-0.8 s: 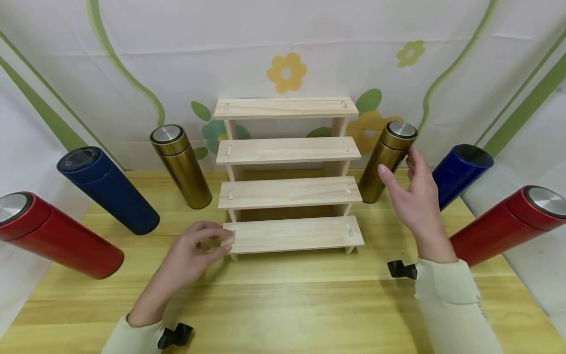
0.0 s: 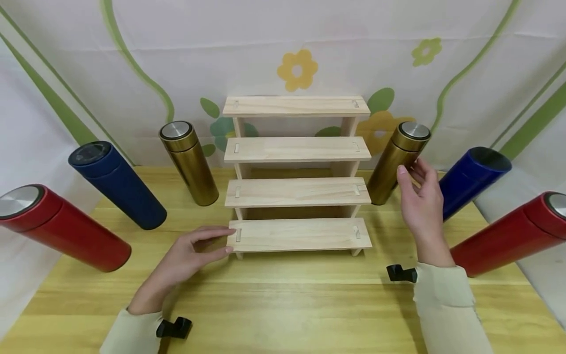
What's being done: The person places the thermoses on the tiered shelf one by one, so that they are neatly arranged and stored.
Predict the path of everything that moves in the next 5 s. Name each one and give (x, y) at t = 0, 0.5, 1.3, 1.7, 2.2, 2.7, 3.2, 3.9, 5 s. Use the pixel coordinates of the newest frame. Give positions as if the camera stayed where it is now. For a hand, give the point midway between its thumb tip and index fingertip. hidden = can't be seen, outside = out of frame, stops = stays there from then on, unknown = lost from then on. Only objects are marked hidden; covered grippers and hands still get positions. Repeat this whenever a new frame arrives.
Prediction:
gold thermos: (397, 162) (397, 162) (397, 162) (397, 162) (398, 162) (398, 162) (398, 163) (398, 163) (412, 144)
right hand: (416, 160) (411, 164) (405, 168) (395, 169) (390, 173) (390, 174) (390, 174) (390, 174) (398, 158)

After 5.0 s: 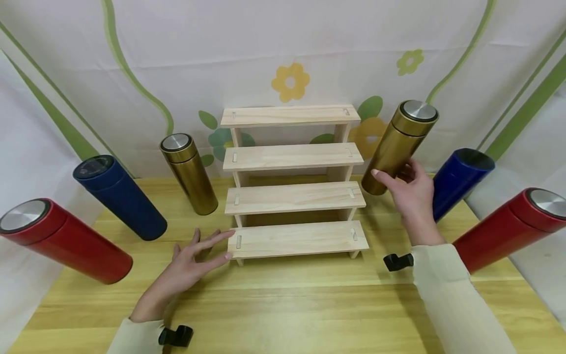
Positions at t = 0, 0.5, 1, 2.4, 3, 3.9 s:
gold thermos: (400, 147) (411, 128) (416, 112) (399, 76) (375, 63) (301, 44)
right hand: (389, 161) (395, 146) (400, 134) (376, 105) (357, 93) (289, 71)

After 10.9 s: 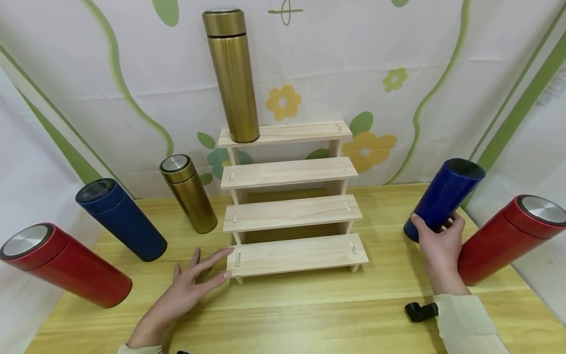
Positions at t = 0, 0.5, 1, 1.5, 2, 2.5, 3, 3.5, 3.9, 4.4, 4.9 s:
glossy royal blue thermos: (443, 199) (443, 199) (443, 198) (441, 190) (438, 185) (425, 170) (412, 158) (408, 145) (401, 128) (399, 113) (387, 93)
right hand: (435, 210) (436, 209) (436, 208) (431, 201) (425, 199) (410, 186) (400, 175) (397, 162) (388, 149) (382, 136) (368, 121)

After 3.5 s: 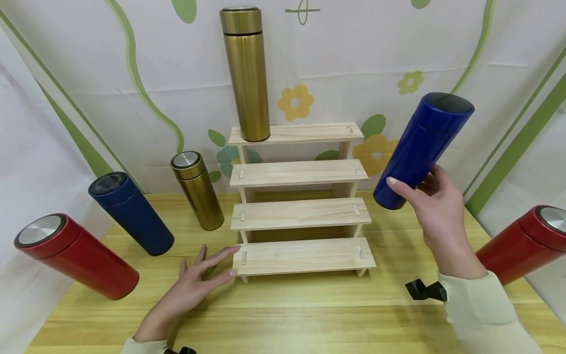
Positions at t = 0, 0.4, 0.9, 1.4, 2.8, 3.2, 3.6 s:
glossy royal blue thermos: (423, 150) (417, 132) (416, 117) (406, 97) (365, 64) (354, 63) (346, 62)
right hand: (409, 167) (401, 153) (396, 140) (383, 124) (353, 89) (343, 86) (336, 84)

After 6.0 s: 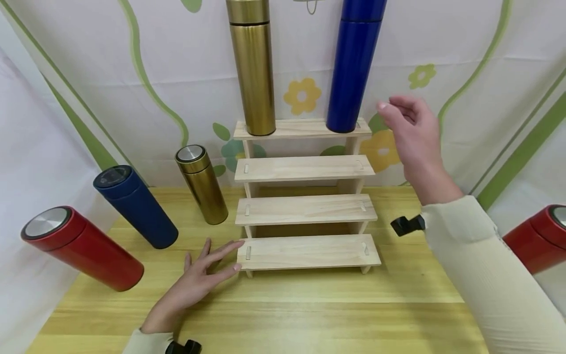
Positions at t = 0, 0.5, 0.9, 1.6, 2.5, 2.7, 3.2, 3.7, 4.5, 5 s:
red thermos: (536, 243) (536, 243) (536, 243) (536, 243) (536, 243) (536, 243) (536, 243) (523, 250) (522, 241) (522, 237)
right hand: (386, 100) (429, 135) (479, 155) unknown

